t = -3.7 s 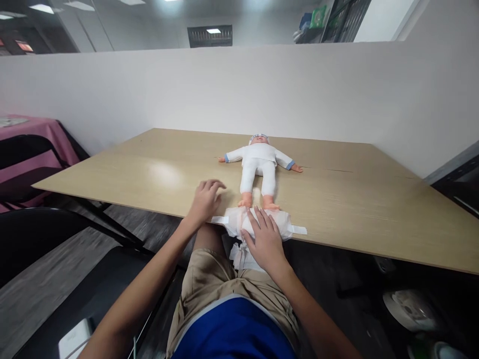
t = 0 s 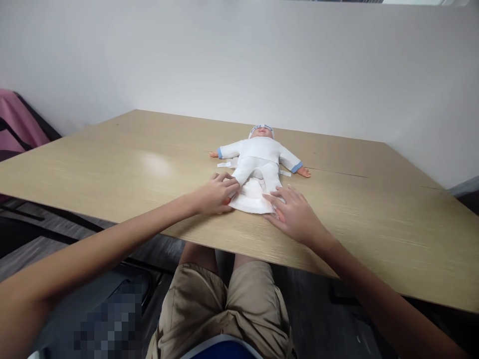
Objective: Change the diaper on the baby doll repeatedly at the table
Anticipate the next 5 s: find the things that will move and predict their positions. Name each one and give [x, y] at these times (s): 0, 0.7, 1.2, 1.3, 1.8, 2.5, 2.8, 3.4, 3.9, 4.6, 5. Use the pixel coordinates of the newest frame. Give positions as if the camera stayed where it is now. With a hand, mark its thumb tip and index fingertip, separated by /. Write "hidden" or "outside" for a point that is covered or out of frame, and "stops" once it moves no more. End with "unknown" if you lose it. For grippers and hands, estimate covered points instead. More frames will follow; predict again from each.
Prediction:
white disposable diaper: [253, 195] [261, 161] [259, 171] [259, 172] [260, 180] [259, 181] [259, 181] [259, 178] [257, 173] [256, 176] [258, 178]
left hand: [235, 207]/[237, 196] [254, 142]/[252, 144] [251, 150]/[247, 158] [249, 149]/[244, 156] [278, 157]/[275, 155] [281, 175]/[279, 160] [278, 174]/[279, 160] [271, 163]/[275, 151] [232, 169]/[229, 168] [250, 147]/[240, 161] [246, 150]/[243, 154]
right hand: [266, 213]/[265, 197] [277, 146]/[275, 153] [278, 157]/[278, 161] [281, 160]/[284, 163] [286, 179]/[294, 183] [292, 169]/[298, 181] [272, 156]/[276, 165] [279, 172]/[270, 158] [270, 158]/[265, 150] [241, 160]/[243, 147] [251, 154]/[245, 146]

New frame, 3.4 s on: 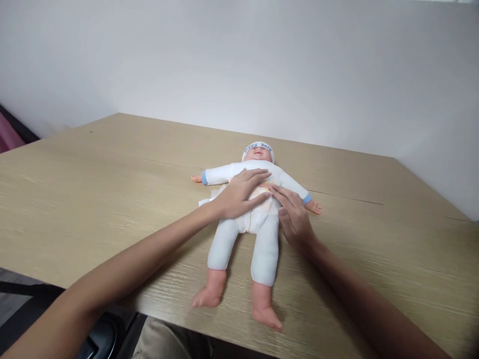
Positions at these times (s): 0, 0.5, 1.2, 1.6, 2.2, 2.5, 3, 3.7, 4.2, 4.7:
left hand: [268, 195]/[273, 177] [220, 195]/[217, 192] [242, 174]/[229, 189] [236, 175]/[234, 177] [228, 185]/[230, 185] [240, 250]/[238, 247] [244, 224]/[230, 224] [240, 223]/[236, 224] [238, 218]/[221, 207] [241, 218]/[235, 212]
right hand: [278, 207]/[267, 186] [266, 191]/[261, 178] [231, 189]/[233, 169] [243, 180]/[237, 169] [252, 191]/[249, 186] [254, 251]/[255, 255] [255, 228]/[259, 233] [250, 239]/[252, 230] [261, 223]/[273, 217] [259, 224]/[263, 229]

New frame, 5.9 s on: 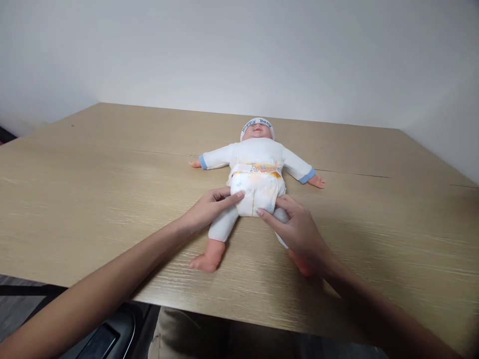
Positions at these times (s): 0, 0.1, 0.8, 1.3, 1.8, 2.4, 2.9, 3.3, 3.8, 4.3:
baby doll in white outfit: [256, 170] [256, 170] [256, 170] [256, 170] [256, 170] [256, 170] [259, 173] [260, 174] [321, 262] outside
left hand: [247, 193]/[250, 199] [247, 194]/[250, 201] [250, 211]/[250, 200] [247, 206]/[250, 198] [241, 199]/[244, 197] [217, 178]/[220, 175] [232, 161]/[227, 148] [235, 159]/[224, 158] [240, 252]/[213, 233] outside
right hand: [260, 207]/[262, 211] [260, 206]/[261, 211] [261, 214]/[261, 209] [265, 212]/[263, 207] [270, 208]/[272, 210] [295, 195]/[298, 181] [285, 168]/[290, 153] [285, 168]/[287, 161] [320, 220]/[311, 189] outside

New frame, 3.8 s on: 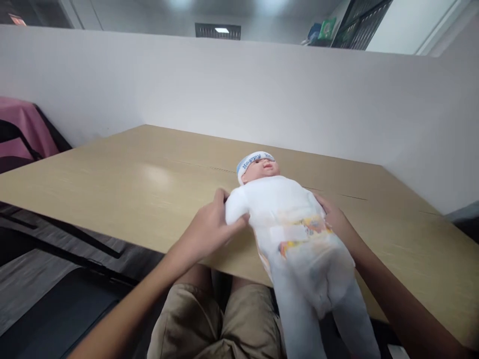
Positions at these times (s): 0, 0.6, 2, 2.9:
baby doll in white outfit: [296, 229] outside outside outside
white disposable diaper: [313, 261] [313, 261] outside outside
left hand: [248, 215]/[232, 207] outside outside outside
right hand: [301, 213]/[297, 194] outside/[269, 321] [268, 341]/[264, 325] outside

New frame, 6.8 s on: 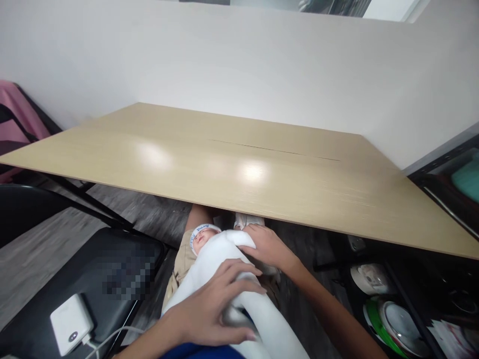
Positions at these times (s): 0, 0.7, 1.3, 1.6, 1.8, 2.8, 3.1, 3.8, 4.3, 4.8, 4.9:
baby doll in white outfit: [223, 284] [220, 302] [252, 219] [252, 209] [250, 198] [254, 153] [254, 151] [253, 147] [251, 143] stops
white disposable diaper: [249, 222] [249, 222] [249, 222] [249, 222] [249, 222] [249, 222] [249, 222] [249, 222] [249, 222] [253, 246] [252, 245]
left hand: [251, 337]/[260, 296] [191, 294]/[190, 261] [218, 198]/[220, 190] [220, 186]/[220, 183] [221, 176]/[216, 175] [234, 143]/[227, 138] [228, 143]/[225, 138] [221, 143]/[219, 137] [210, 152]/[194, 139] [242, 236]/[237, 240] [246, 236]/[240, 241]
right hand: [239, 246]/[240, 237] [244, 257]/[242, 244] [286, 202]/[290, 198] [285, 195]/[288, 194] [283, 188]/[288, 188] [274, 147]/[278, 148] [277, 149]/[278, 146] [280, 152]/[287, 145] [289, 176]/[297, 162] [268, 235]/[271, 237] [263, 236]/[266, 239]

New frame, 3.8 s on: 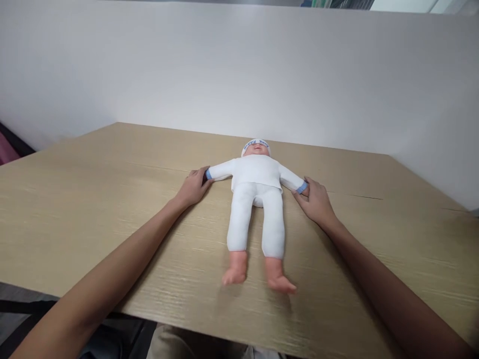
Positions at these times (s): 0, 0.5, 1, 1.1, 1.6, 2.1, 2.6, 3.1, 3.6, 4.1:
white disposable diaper: outside outside outside outside hidden outside outside outside outside [246, 352]
left hand: [212, 179]/[210, 168] [182, 226]/[141, 217] [245, 350]/[238, 348] [253, 347]/[242, 346] outside outside outside outside [201, 314]/[208, 286] [244, 259]/[280, 271]
right hand: [294, 190]/[303, 177] [338, 277]/[350, 246] [292, 352]/[293, 336] [283, 352]/[284, 337] outside outside outside [232, 341]/[237, 290] stops

